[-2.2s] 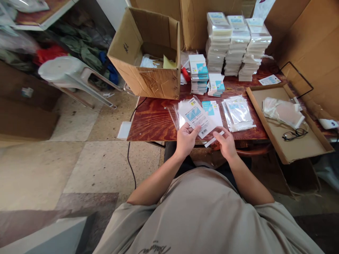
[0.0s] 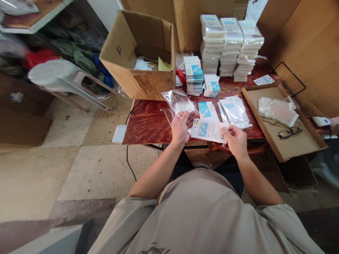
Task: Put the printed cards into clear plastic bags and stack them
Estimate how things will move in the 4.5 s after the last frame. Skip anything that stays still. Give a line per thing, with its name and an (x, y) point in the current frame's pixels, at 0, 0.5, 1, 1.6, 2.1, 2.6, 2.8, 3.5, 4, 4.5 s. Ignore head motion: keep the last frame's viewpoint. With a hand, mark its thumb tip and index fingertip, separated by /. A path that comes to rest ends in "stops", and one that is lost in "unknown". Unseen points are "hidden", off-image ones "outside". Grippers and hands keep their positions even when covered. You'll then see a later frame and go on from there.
printed card: (208, 131) (208, 126) (201, 119) (237, 107) (233, 110) stops
clear plastic bag: (179, 105) (194, 114) (201, 118) (237, 107) (233, 110) stops
printed card: (208, 111) (208, 111) (208, 111) (208, 111) (208, 115) (211, 119) (212, 121) (210, 125) (204, 124) (198, 121)
clear plastic bag: hidden hidden hidden (189, 113) (179, 114) (175, 105) (177, 99) (187, 108) (189, 113) (198, 120)
left hand: (190, 109)/(187, 114) (204, 122)/(203, 121) (202, 123)/(198, 119) (194, 119)/(188, 115) (180, 118)/(177, 121) (174, 110)/(176, 114) (180, 106)/(180, 112) (202, 121)/(201, 122) (191, 117)/(192, 120) (196, 123)/(196, 122)
right hand: (223, 128)/(223, 132) (216, 126)/(218, 130) (209, 130)/(215, 137) (241, 114)/(244, 111) (213, 131)/(210, 130) unknown

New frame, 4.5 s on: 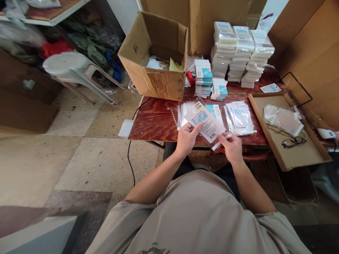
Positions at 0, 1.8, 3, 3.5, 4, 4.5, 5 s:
printed card: (206, 123) (240, 116) (240, 116) (240, 116) (240, 116) (240, 116) hidden
clear plastic bag: (205, 122) (240, 116) (240, 116) (240, 116) (240, 116) (240, 116) hidden
printed card: (215, 113) (216, 118) (219, 127) (221, 126) (211, 124) (202, 122) (240, 114)
clear plastic bag: hidden (192, 114) (191, 105) (195, 114) (197, 114) (201, 121) (240, 114)
left hand: (203, 124)/(202, 123) (188, 116)/(187, 116) (197, 114)/(195, 120) (204, 122)/(200, 127) (204, 123)/(202, 122) (207, 128)/(205, 126) (194, 118)/(186, 115)
right hand: (216, 134)/(218, 139) (221, 130)/(220, 133) (230, 128)/(229, 136) (225, 127)/(222, 128) (211, 132)/(210, 128) (211, 133)/(214, 135) (246, 120)/(248, 118)

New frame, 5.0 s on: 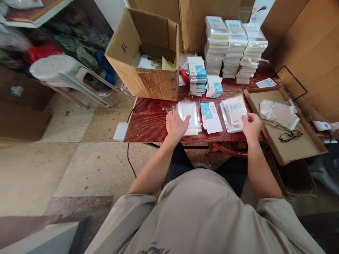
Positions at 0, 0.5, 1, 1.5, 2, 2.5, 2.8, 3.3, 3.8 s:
printed card: (211, 117) (210, 116) (213, 127) (213, 125) (214, 127) (203, 126) (201, 127) (196, 126) (221, 112)
clear plastic bag: (189, 116) (184, 114) (185, 105) (184, 104) (184, 110) (192, 117) (194, 121) (196, 126) (221, 112)
left hand: (190, 117)/(182, 114) (179, 115)/(178, 120) (185, 104)/(183, 110) (195, 113)/(191, 117) (203, 123)/(202, 126) (196, 124)/(195, 126) (201, 127)/(202, 130) (199, 127)/(198, 125) (199, 120)/(195, 120)
right hand: (242, 117)/(245, 115) (214, 132)/(210, 132) (227, 126)/(225, 130) (225, 127)/(224, 130) (220, 128)/(216, 128) (214, 135)/(211, 133) (213, 132)/(213, 135) (208, 133)/(212, 137) (231, 120)/(233, 120)

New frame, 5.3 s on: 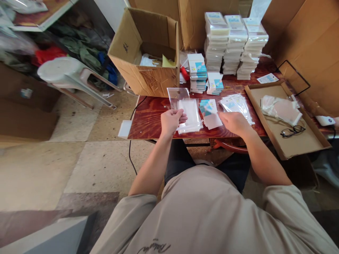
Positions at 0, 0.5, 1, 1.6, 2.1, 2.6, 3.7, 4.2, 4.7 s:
printed card: (212, 113) (212, 120) (210, 118) (200, 113) (234, 109) stops
clear plastic bag: (180, 103) (183, 102) (199, 111) (201, 114) (235, 109) stops
printed card: hidden (210, 105) (210, 105) (210, 105) (210, 105) (208, 110) (212, 120) (203, 114) (202, 112)
clear plastic bag: hidden hidden hidden hidden (190, 114) (183, 103) (188, 106) (198, 111) (202, 113)
left hand: (183, 108)/(182, 113) (196, 106)/(193, 113) (209, 118)/(207, 118) (209, 123)/(205, 119) (189, 115)/(179, 111) (184, 110)/(183, 110) (205, 116)/(203, 117) (203, 118)/(201, 117) (210, 121)/(208, 120)
right hand: (221, 117)/(220, 120) (223, 125)/(224, 128) (214, 121)/(213, 119) (210, 124)/(214, 127) (236, 111)/(240, 105) (218, 122)/(214, 122) (217, 122)/(215, 123) (210, 127)/(211, 130) (211, 126)/(215, 127)

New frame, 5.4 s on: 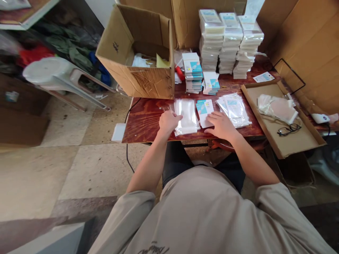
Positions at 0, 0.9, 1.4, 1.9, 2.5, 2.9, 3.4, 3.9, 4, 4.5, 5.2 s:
printed card: (206, 112) (206, 127) (211, 121) (205, 120) (204, 120) (195, 115) (234, 104) (234, 108) stops
clear plastic bag: (185, 116) (181, 99) (183, 101) (186, 105) (189, 110) (194, 115) (234, 104) (234, 108) stops
printed card: hidden (206, 107) (206, 107) (206, 107) (206, 107) (206, 107) (206, 107) (205, 112) (205, 111) (208, 112) (214, 122)
clear plastic bag: hidden hidden hidden hidden hidden hidden (187, 114) (181, 105) (179, 101) (181, 100) (183, 104)
left hand: (182, 117)/(177, 118) (188, 106)/(186, 112) (193, 110)/(192, 117) (200, 121)/(199, 127) (193, 120)/(194, 125) (198, 122)/(198, 126) (188, 116)/(177, 111) (177, 112)/(177, 118) (176, 109)/(179, 114) (177, 106)/(180, 108) (197, 113)/(195, 118)
right hand: (208, 127)/(208, 121) (218, 125)/(219, 129) (222, 122)/(222, 126) (211, 121)/(207, 119) (210, 126)/(207, 126) (208, 128)/(210, 131) (242, 108)/(244, 104) (209, 126)/(208, 128) (212, 125)/(209, 127) (220, 118)/(217, 118) (224, 124)/(223, 129)

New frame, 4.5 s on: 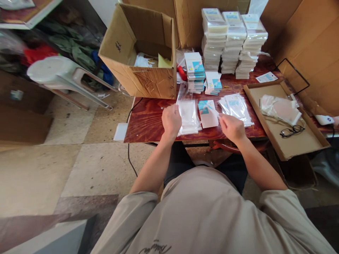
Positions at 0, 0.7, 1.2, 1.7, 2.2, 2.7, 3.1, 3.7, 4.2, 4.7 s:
printed card: (210, 113) (216, 123) (205, 119) (223, 109) (235, 109) stops
clear plastic bag: (183, 100) (185, 105) (192, 109) (223, 109) (235, 108) stops
printed card: hidden (210, 107) (210, 107) (210, 107) (210, 107) (210, 112) (208, 133) (211, 122) (199, 118) (210, 117)
clear plastic bag: hidden hidden hidden hidden (187, 116) (176, 101) (187, 101) (190, 108) (199, 118) (207, 117)
left hand: (179, 106)/(181, 109) (199, 113)/(197, 118) (200, 120)/(198, 120) (198, 118)/(193, 116) (184, 116)/(178, 114) (181, 110)/(178, 110) (190, 107)/(187, 111) (209, 123)/(206, 124) (205, 126)/(202, 123) (216, 132)/(209, 127)
right hand: (222, 119)/(219, 118) (226, 125)/(225, 130) (211, 127)/(209, 130) (230, 119)/(231, 121) (232, 114)/(237, 111) (214, 125)/(209, 126) (221, 127)/(223, 131) (215, 122)/(212, 122) (208, 126)/(214, 135) (212, 131)/(211, 126)

